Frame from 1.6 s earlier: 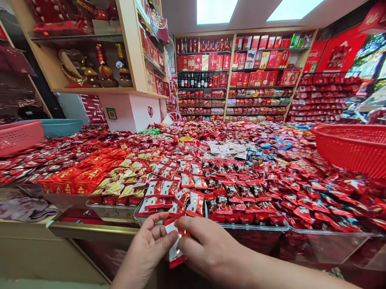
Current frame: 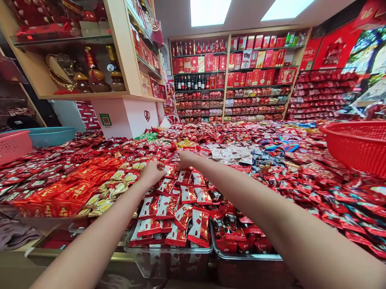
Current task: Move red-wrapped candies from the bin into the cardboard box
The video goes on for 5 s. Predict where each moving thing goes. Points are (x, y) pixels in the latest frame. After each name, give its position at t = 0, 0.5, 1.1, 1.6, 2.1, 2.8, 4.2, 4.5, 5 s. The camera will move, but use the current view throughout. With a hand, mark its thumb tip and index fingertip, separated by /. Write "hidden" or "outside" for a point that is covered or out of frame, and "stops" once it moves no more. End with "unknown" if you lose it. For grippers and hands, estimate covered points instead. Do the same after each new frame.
left hand: (166, 169)/(164, 167) (170, 170)/(168, 167) (173, 170)/(171, 167) (167, 206)/(170, 200) (168, 228)/(176, 207) (178, 240)/(186, 207) (179, 238)/(186, 218) (171, 210)/(175, 193) (171, 196)/(173, 194)

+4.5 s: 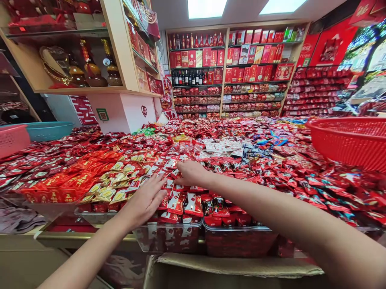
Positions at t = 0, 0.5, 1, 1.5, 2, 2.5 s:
left hand: (165, 194)/(170, 180) (166, 183)/(168, 182) (166, 187)/(164, 187) (172, 188)/(173, 179) (181, 187)/(181, 184) (169, 170)/(170, 167)
right hand: (175, 182)/(179, 171) (181, 173)/(180, 172) (185, 180)/(181, 178) (187, 173)/(183, 172) (186, 183)/(183, 173) (185, 166)/(185, 166)

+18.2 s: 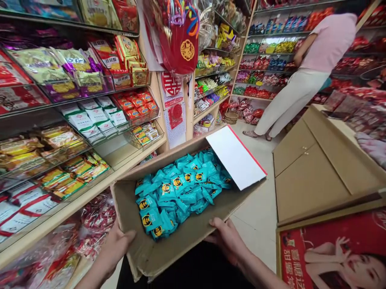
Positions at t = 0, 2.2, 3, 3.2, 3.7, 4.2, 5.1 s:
red cardboard box of teal packets: (184, 201) hidden (128, 173) (129, 167) (138, 168) (132, 173) (127, 157)

